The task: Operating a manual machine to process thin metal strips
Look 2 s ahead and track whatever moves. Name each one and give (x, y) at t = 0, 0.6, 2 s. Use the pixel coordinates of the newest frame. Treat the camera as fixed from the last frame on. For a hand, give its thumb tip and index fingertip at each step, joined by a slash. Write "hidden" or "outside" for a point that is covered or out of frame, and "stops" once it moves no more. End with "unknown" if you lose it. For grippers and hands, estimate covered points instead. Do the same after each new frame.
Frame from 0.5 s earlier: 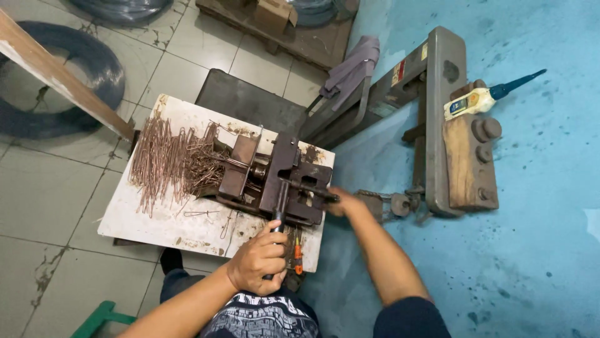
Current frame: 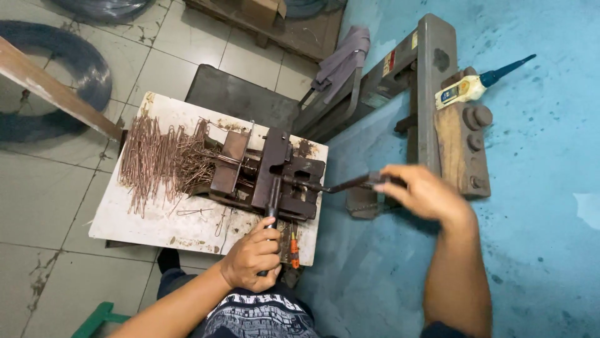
dark metal crank handle: (354, 182) (324, 217) (344, 225)
metal lever with black grip: (272, 212) (272, 210) (292, 220)
left hand: (276, 265)/(271, 266) (276, 264)/(272, 264) (317, 226)/(302, 224)
right hand: (377, 189)/(375, 179) (314, 259)/(321, 250) (337, 268)/(348, 263)

